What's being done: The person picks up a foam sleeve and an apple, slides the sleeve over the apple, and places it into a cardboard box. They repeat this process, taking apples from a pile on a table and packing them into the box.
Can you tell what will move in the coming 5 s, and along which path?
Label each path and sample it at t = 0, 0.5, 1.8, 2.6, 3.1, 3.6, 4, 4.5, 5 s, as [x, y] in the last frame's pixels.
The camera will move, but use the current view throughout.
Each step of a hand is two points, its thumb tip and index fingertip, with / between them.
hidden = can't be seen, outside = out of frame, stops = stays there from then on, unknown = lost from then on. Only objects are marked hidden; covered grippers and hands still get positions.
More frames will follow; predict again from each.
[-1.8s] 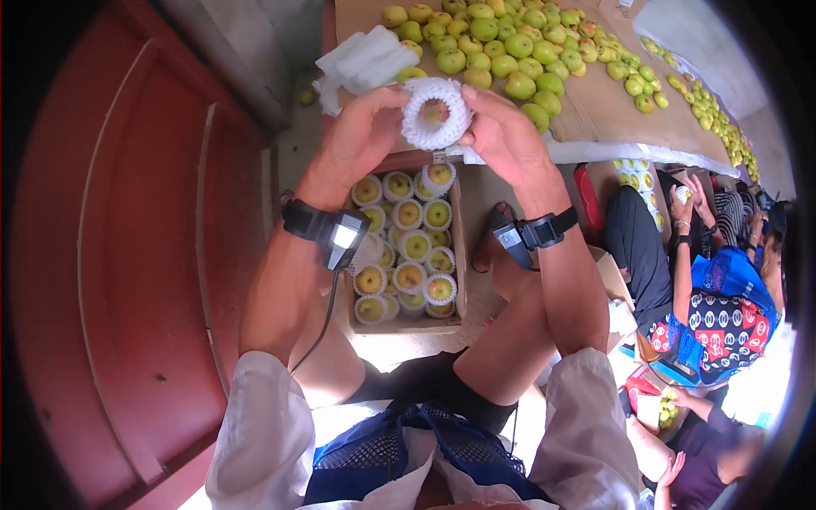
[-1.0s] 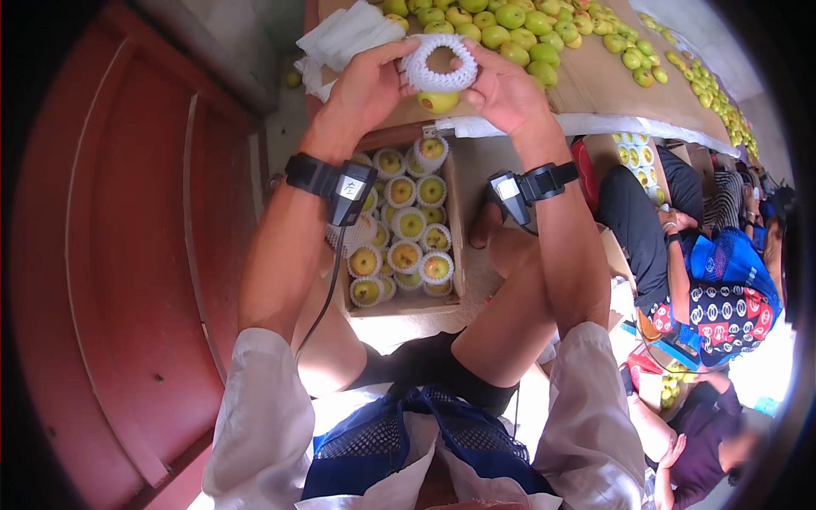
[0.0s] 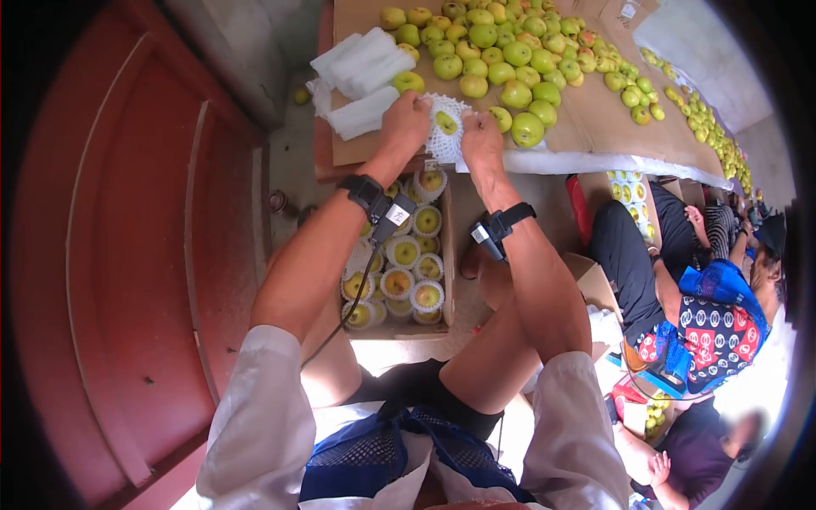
white foam net sleeve: [444, 129] [447, 134] [446, 111] [442, 103] [452, 106] [454, 108] [461, 115] [455, 106] [432, 117]
large green apple: [445, 125] [447, 129] [441, 104] [440, 96] [456, 99] [462, 103] [467, 110] [460, 100] [434, 115]
left hand: [427, 100]/[418, 99] [427, 108]/[420, 109] [408, 83]/[420, 89] [399, 80]/[413, 82] [409, 84]/[426, 86] [441, 94]/[446, 91] [457, 105]/[464, 95] [448, 99]/[451, 92] [434, 120]/[404, 99]
right hand: [465, 112]/[469, 121] [468, 115]/[471, 126] [487, 84]/[479, 95] [482, 71]/[470, 77] [492, 70]/[480, 69] [505, 75]/[500, 77] [516, 77]/[503, 77] [520, 82]/[505, 79] [464, 90]/[463, 84]

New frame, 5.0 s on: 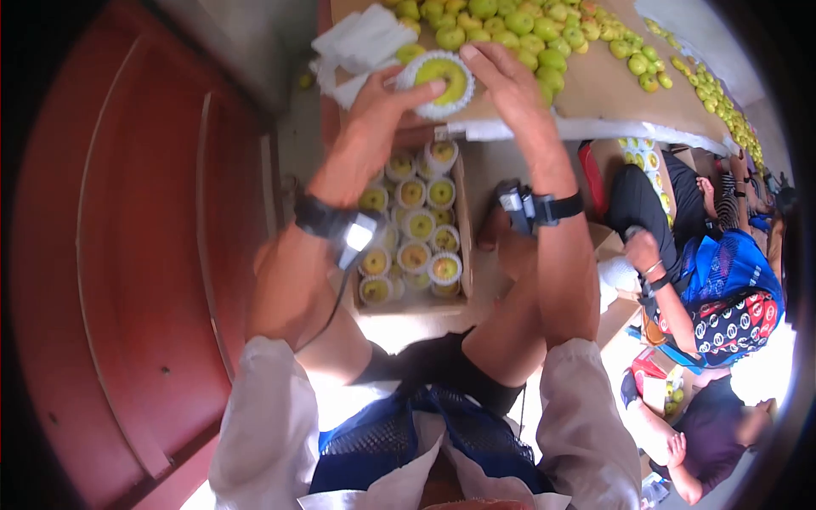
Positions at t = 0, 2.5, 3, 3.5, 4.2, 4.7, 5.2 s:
white foam net sleeve: [437, 85] hidden [441, 187] stops
large green apple: [439, 82] hidden [442, 185] stops
white foam net sleeve: hidden [367, 230] [366, 219] [364, 202] [436, 105] [448, 118] [426, 143]

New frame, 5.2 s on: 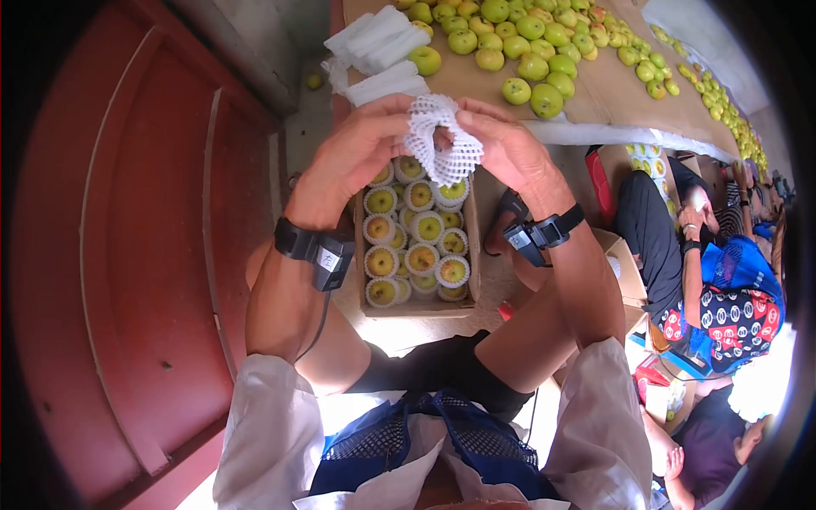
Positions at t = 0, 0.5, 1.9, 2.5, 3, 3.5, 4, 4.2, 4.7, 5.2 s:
white foam net sleeve: [442, 139] [435, 139] [447, 131] [436, 121] [447, 121] [461, 127] [465, 134] [452, 126] [441, 109] [454, 103]
left hand: [417, 117]/[431, 107] [413, 120]/[417, 108] [429, 133]/[426, 122] [408, 102]/[424, 91] [411, 105]/[430, 91] [427, 110]/[451, 106] [430, 106]/[457, 113] [425, 100]/[451, 103] [443, 122]/[443, 112] [415, 87]/[427, 87]
right hand: [461, 116]/[452, 112] [448, 129]/[453, 121] [463, 132]/[471, 125] [473, 104]/[453, 108] [485, 99]/[455, 100] [477, 96]/[459, 105] [485, 91]/[470, 93] [477, 97]/[461, 98] [467, 101]/[458, 110] [488, 98]/[471, 92]

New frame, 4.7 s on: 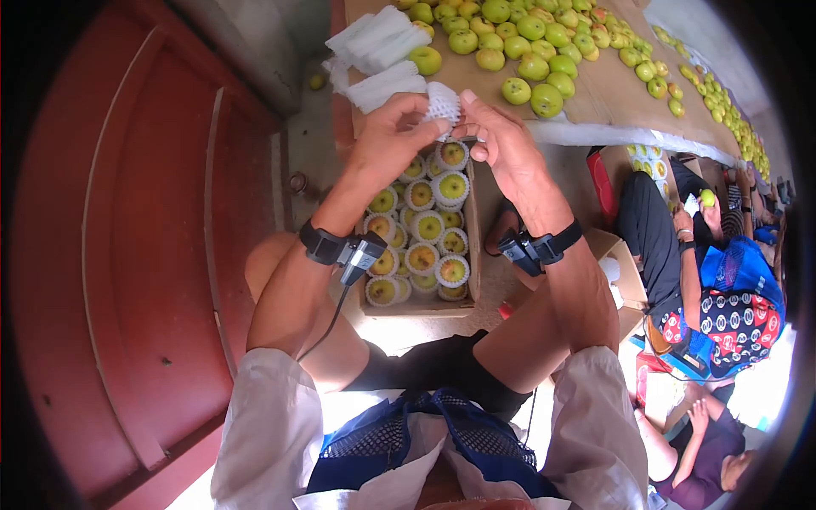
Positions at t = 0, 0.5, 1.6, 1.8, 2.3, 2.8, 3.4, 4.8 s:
white foam net sleeve: [440, 110] [453, 104] [386, 89] [385, 88] [367, 78] [342, 67] [365, 68] [474, 69]
small yellow-green apple: [515, 91] [515, 91] [515, 91] [513, 87] [478, 75] [467, 84] [469, 104] [476, 98]
left hand: [442, 123]/[441, 113] [413, 88]/[425, 87] [354, 74]/[371, 71] [351, 70]/[368, 68] [330, 65]/[349, 59] [308, 58]/[327, 50] [334, 50]/[354, 44] [445, 52]/[459, 54]
right hand: [466, 102]/[456, 111] [486, 99]/[469, 93] [520, 91]/[534, 72] [514, 95]/[525, 70] [496, 62]/[474, 68] [469, 78]/[467, 83] [468, 88]/[475, 88] [505, 50]/[489, 48]

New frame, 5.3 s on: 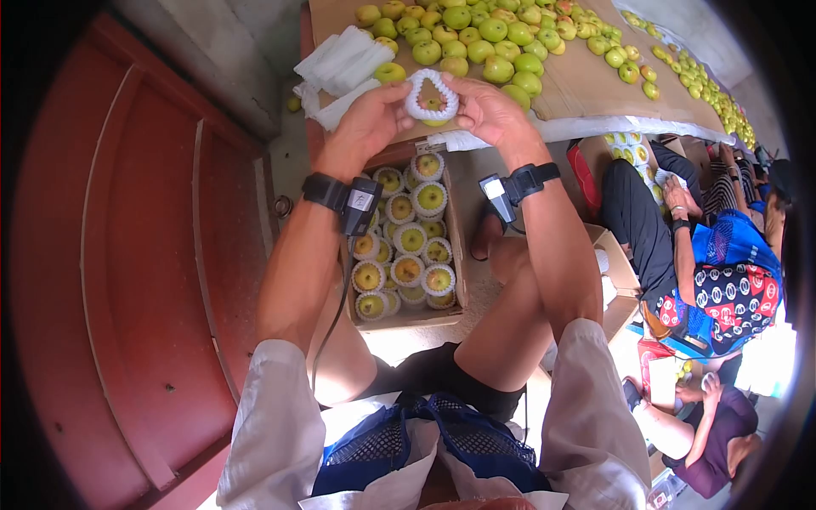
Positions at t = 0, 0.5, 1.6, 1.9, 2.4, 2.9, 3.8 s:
white foam net sleeve: [431, 97] [433, 104] [438, 106] [443, 98] [440, 94] [431, 90] [380, 162]
small yellow-green apple: [435, 112] [435, 112] [433, 101] [436, 93] [433, 88] [422, 84] [362, 168]
left hand: [408, 84]/[415, 81] [410, 91]/[414, 91] [415, 94]/[420, 96] [416, 93]/[420, 91] [413, 86]/[419, 81] [403, 81]/[415, 75] [359, 118]/[375, 129]
right hand: [446, 76]/[441, 80] [444, 83]/[443, 88] [454, 79]/[450, 87] [459, 73]/[454, 80] [465, 72]/[462, 76] [461, 69]/[453, 71] [371, 170]/[375, 138]

